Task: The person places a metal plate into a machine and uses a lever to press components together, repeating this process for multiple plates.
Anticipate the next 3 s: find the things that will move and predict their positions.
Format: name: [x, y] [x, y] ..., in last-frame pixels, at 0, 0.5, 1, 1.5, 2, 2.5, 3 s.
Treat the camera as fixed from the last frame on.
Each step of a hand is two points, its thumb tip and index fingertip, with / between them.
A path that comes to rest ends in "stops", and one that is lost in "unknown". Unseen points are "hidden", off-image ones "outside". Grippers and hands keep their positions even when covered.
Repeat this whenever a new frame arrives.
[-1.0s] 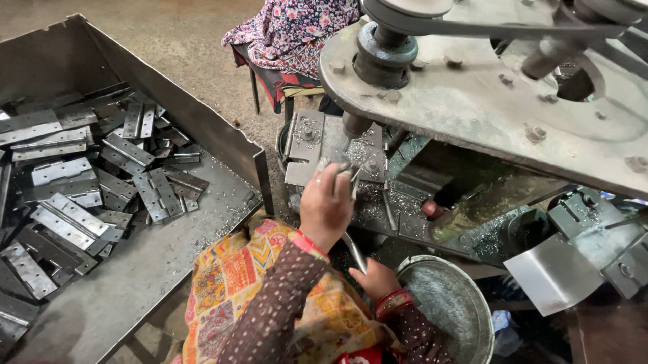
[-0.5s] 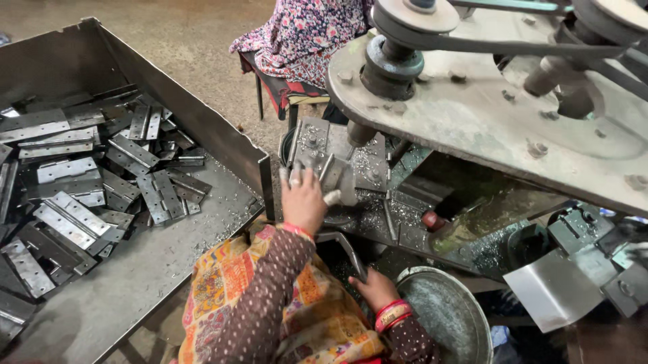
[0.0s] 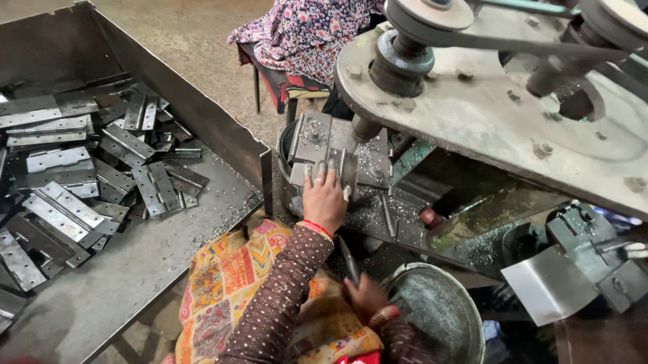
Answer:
steel hinge plate: [340, 172] [339, 163] [335, 158] [338, 148] [337, 137] stops
bent metal lever handle: [349, 262] [353, 254] [348, 259] [346, 265] [348, 264] [359, 251] [369, 255]
left hand: [344, 187]/[334, 175] [344, 178]/[334, 166] [336, 184]/[333, 176] [339, 187]/[337, 176] [336, 172]/[335, 171] [169, 197]/[132, 195] [165, 201]/[156, 198]
right hand: [347, 281]/[358, 285] [352, 273]/[367, 272] [347, 281]/[358, 282] [343, 282]/[355, 286] [345, 281]/[355, 283] [355, 270]/[366, 274] [359, 277]/[371, 282]

